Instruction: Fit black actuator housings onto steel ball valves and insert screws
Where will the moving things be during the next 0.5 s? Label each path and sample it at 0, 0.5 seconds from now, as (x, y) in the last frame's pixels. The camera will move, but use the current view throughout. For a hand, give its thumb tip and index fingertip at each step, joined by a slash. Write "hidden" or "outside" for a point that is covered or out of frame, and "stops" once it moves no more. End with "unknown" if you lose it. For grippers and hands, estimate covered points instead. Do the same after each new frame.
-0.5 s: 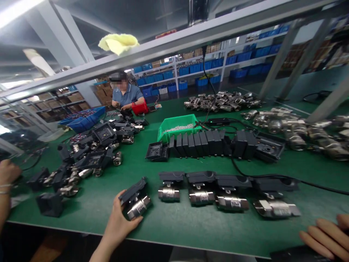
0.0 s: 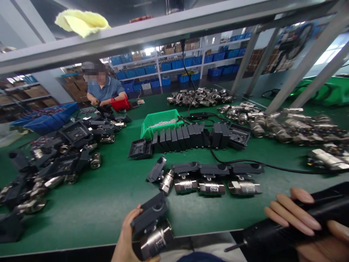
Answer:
steel ball valve with black housing: (153, 227) (177, 227)
black electric screwdriver: (273, 204) (284, 184)
left hand: (152, 250)/(138, 212) (170, 240)/(164, 213)

